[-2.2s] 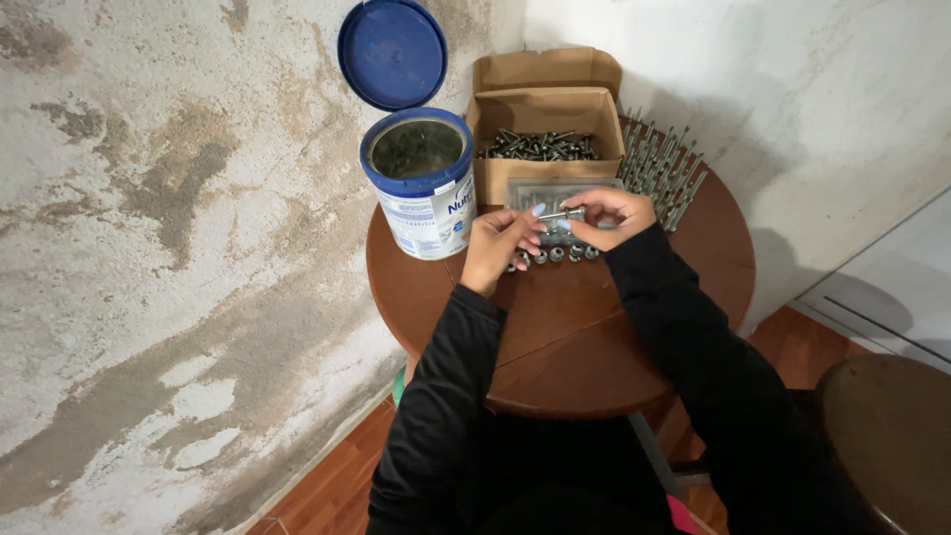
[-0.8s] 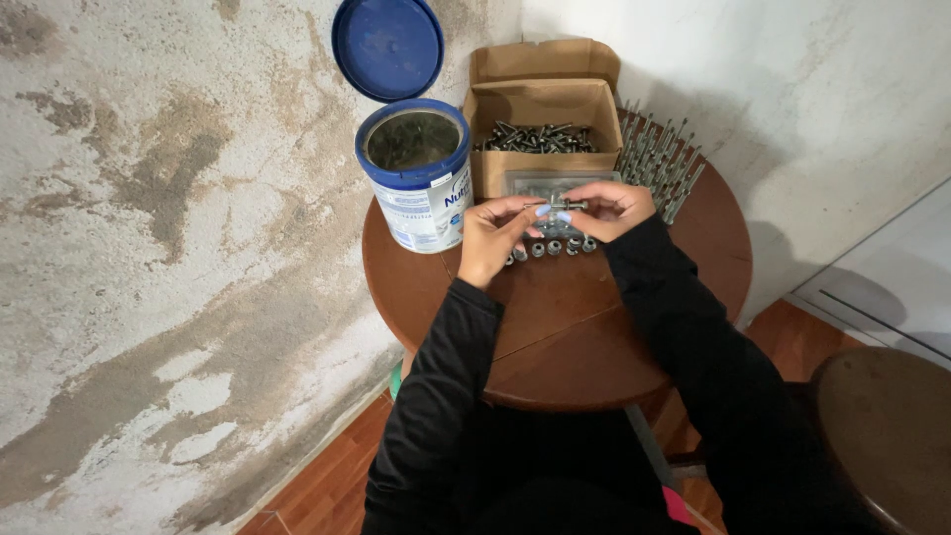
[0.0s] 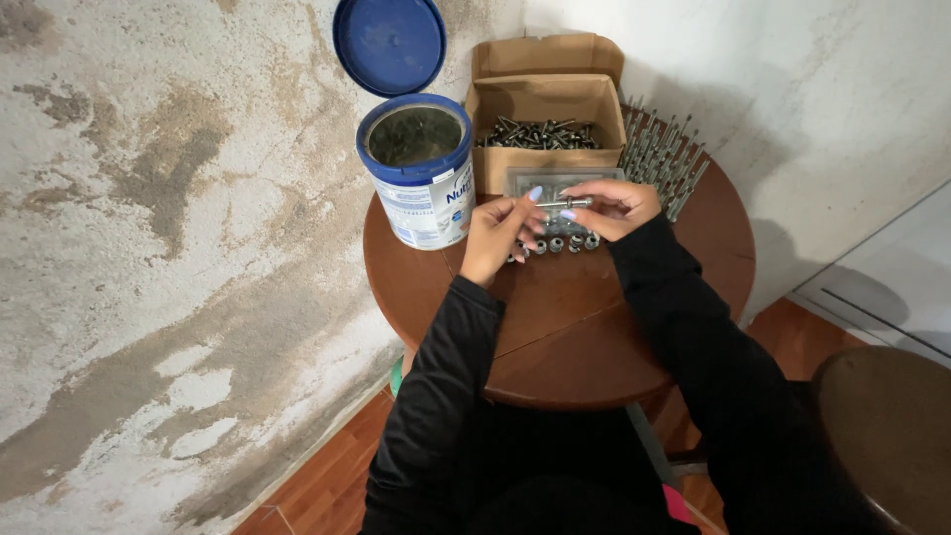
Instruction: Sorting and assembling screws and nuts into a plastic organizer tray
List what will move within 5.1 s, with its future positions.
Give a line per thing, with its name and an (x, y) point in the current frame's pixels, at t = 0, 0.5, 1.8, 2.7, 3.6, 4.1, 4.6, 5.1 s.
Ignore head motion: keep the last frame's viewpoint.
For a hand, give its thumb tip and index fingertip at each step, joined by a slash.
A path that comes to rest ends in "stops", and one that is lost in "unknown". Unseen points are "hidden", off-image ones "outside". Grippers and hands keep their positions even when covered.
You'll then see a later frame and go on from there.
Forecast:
left hand: (535, 192)/(542, 213) (539, 194)/(546, 209) (545, 211)/(541, 204) (540, 196)/(546, 216) (545, 201)/(549, 216) (549, 212)/(547, 204) (546, 205)/(546, 222) (549, 215)/(544, 216)

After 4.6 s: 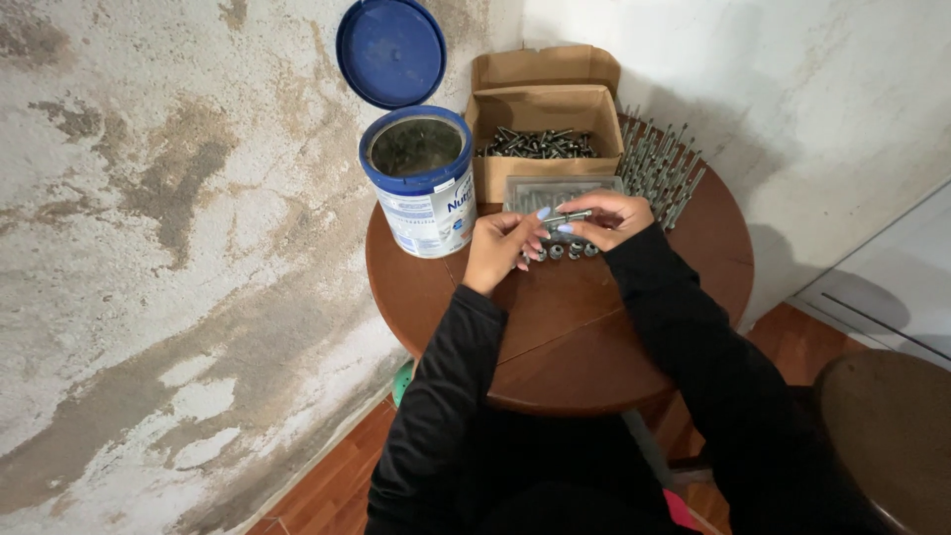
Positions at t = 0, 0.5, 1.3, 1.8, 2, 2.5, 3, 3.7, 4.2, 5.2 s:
left hand: (543, 213)/(544, 230) (546, 223)/(541, 224) (546, 217)/(546, 229) (551, 221)/(547, 218) (546, 212)/(551, 229) (549, 227)/(546, 221) (543, 219)/(548, 239) (544, 213)/(550, 235) (549, 222)/(549, 224) (555, 229)/(549, 222)

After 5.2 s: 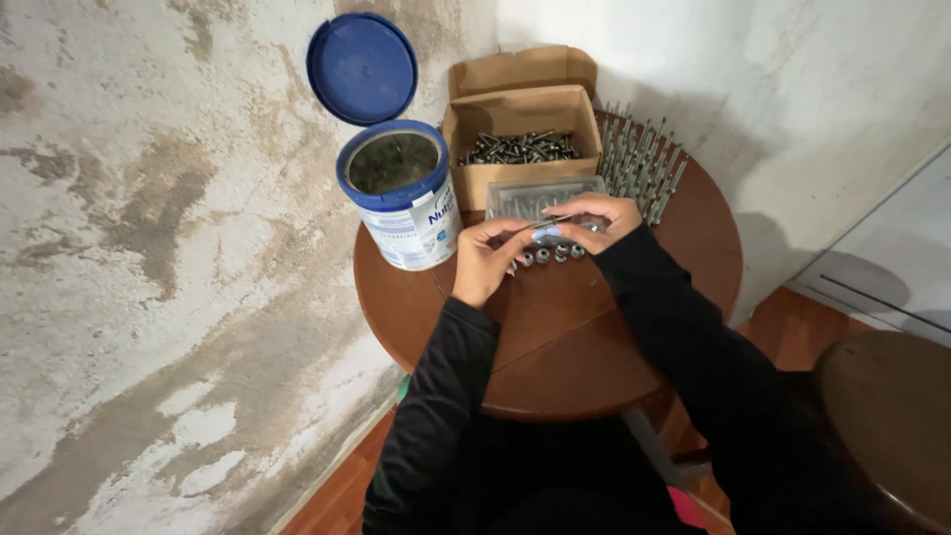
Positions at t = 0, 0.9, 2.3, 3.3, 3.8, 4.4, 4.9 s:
left hand: (537, 232)/(531, 226) (534, 226)/(533, 219) (532, 229)/(531, 225) (540, 232)/(537, 226) (537, 231)/(534, 225) (539, 231)/(530, 206) (547, 239)/(540, 219)
right hand: (550, 228)/(554, 208) (549, 225)/(553, 210) (550, 232)/(555, 213) (555, 219)/(556, 223) (551, 224)/(555, 220) (554, 215)/(556, 229) (559, 208)/(553, 230)

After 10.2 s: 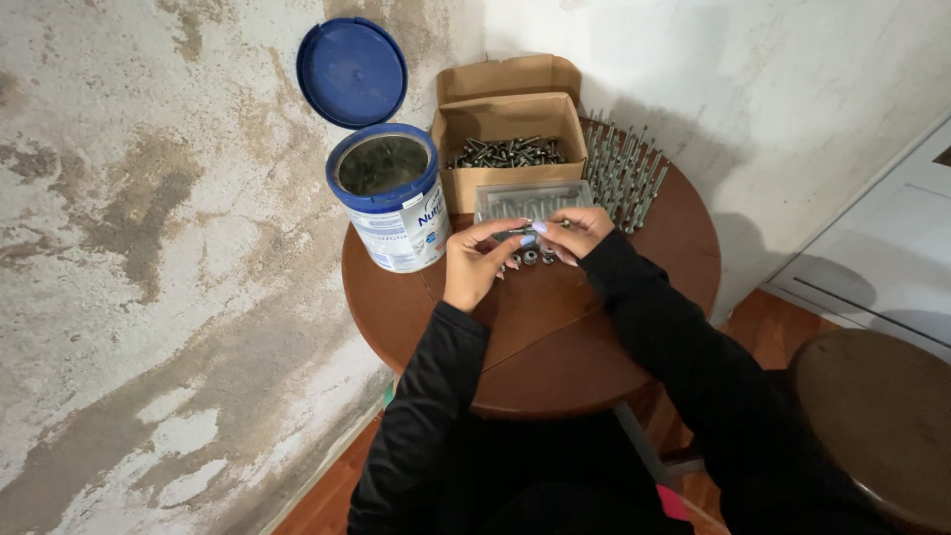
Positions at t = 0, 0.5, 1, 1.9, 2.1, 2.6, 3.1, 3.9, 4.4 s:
long steel bolt: (544, 226) (541, 229) (547, 226) (542, 228) (550, 225) (542, 229) (552, 227) (683, 201) (668, 195)
left hand: (529, 237)/(523, 217) (533, 240)/(529, 221) (530, 236)/(524, 219) (530, 239)/(524, 220) (530, 240)/(525, 220) (531, 238)/(526, 218) (527, 235)/(523, 219) (535, 255)/(530, 237) (541, 260)/(545, 249)
right hand: (537, 225)/(544, 238) (543, 215)/(548, 243) (543, 231)/(548, 222) (541, 228)/(545, 226) (546, 232)/(553, 222) (544, 218)/(546, 242) (542, 227)/(546, 215) (676, 211)/(681, 200) (667, 204)/(676, 195)

